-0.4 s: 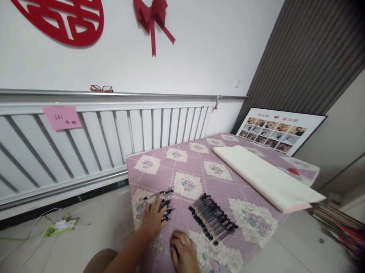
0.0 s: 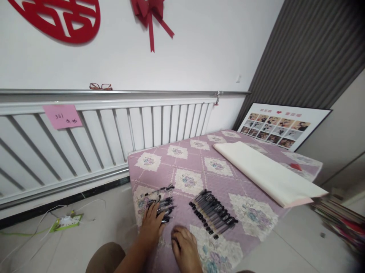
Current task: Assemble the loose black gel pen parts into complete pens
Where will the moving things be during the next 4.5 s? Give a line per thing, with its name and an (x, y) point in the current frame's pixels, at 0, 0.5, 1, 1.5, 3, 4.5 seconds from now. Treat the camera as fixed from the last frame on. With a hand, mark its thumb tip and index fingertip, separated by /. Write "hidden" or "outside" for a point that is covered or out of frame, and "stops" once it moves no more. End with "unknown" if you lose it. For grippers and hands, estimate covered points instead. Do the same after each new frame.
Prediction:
black gel pen: (165, 220) (162, 224) (163, 221) (162, 222) (164, 233) (167, 238)
left hand: (160, 224)/(164, 213) (160, 225)/(163, 223) (159, 224)/(163, 220) (160, 225)/(163, 222) (166, 231)/(165, 229) (166, 239)/(168, 236)
right hand: (177, 241)/(171, 238) (178, 234)/(173, 231) (176, 221)/(173, 219) (175, 206)/(174, 203) (183, 226)/(182, 225) (179, 237)/(176, 234)

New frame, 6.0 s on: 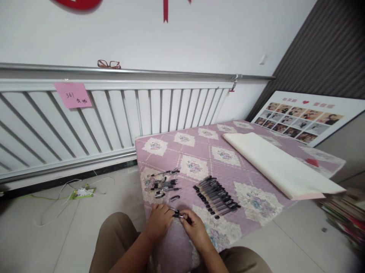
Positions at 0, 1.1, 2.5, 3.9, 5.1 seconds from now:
black gel pen: (176, 215) (175, 215) (175, 213) (168, 203) (171, 205)
clear pen cap with black clip: (174, 211) (174, 211) (174, 211) (174, 211) (188, 207)
left hand: (173, 217)/(174, 216) (174, 217)/(175, 214) (171, 213)/(172, 213) (163, 206)/(166, 203) (162, 208)/(169, 204)
right hand: (182, 218)/(179, 215) (179, 218)/(177, 217) (182, 215)/(181, 210) (181, 213)/(180, 206) (191, 209)/(190, 205)

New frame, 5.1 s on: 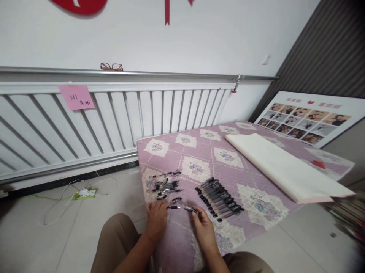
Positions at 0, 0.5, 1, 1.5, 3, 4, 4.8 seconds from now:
black gel pen: (172, 207) (176, 213) (180, 214) (181, 216) (228, 193) hidden hidden
clear pen cap with black clip: (189, 209) (180, 214) (184, 215) (185, 215) hidden hidden hidden
left hand: (164, 210)/(170, 206) (166, 212)/(174, 210) (171, 215)/(177, 214) (174, 221)/(177, 213) (171, 216)/(172, 206) (165, 210)/(171, 208) (157, 193)/(158, 194)
right hand: (193, 212)/(191, 207) (186, 215)/(183, 211) (189, 214)/(187, 208) (189, 211)/(188, 210) (231, 191)/(229, 189) (179, 206)/(176, 201) (183, 201)/(182, 196)

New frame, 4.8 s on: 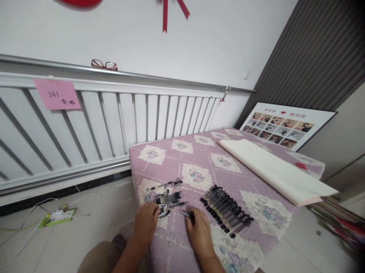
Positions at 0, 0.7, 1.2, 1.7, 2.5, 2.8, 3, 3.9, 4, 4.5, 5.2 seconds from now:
left hand: (157, 209)/(159, 210) (162, 206)/(165, 207) (162, 209)/(164, 206) (165, 210)/(165, 211) stops
right hand: (188, 217)/(187, 211) (174, 207)/(171, 205) (172, 206)/(167, 202) (171, 207)/(168, 204) (170, 209)/(167, 207) (173, 207)/(169, 204) (172, 206)/(168, 204) (173, 206)/(169, 206) (172, 207)/(168, 207) (172, 210)/(170, 209) (183, 201)/(181, 198)

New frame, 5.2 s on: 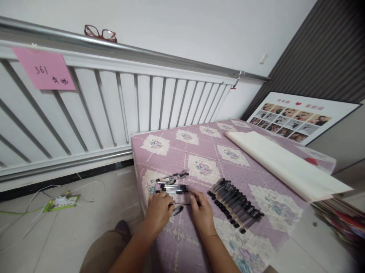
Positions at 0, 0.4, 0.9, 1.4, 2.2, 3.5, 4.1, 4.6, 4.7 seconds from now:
black gel pen: (174, 204) (178, 200) (172, 195) (173, 193) (185, 207) (188, 213) stops
left hand: (172, 206)/(173, 206) (167, 201)/(169, 201) (164, 196)/(164, 196) (165, 196)/(162, 196) (171, 206)/(170, 204) (170, 209)/(170, 206) (170, 205)/(170, 204) (170, 202)/(169, 207) (170, 202)/(169, 207)
right hand: (192, 196)/(189, 192) (200, 196)/(198, 191) (205, 204)/(203, 200) (203, 204)/(201, 201) (215, 216)/(212, 213) (210, 221)/(205, 219) stops

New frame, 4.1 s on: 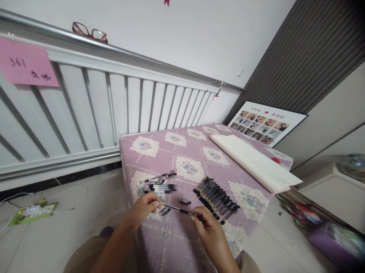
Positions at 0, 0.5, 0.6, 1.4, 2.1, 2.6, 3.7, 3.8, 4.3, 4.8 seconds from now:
left hand: (159, 203)/(159, 202) (158, 200)/(158, 204) (158, 200)/(158, 204) (159, 205)/(159, 204) (160, 205)/(158, 202) (159, 205)/(159, 202) (160, 204)/(158, 201) (160, 204)/(158, 201) (159, 204)/(158, 202) (164, 212)/(168, 213)
right hand: (193, 215)/(190, 214) (192, 215)/(188, 213) (192, 215)/(188, 213) (189, 214)/(189, 222) (188, 215)/(187, 217) (188, 216)/(186, 216) (188, 216)/(186, 219) (187, 216)/(185, 216) (187, 216)/(186, 221) (188, 215)/(188, 220)

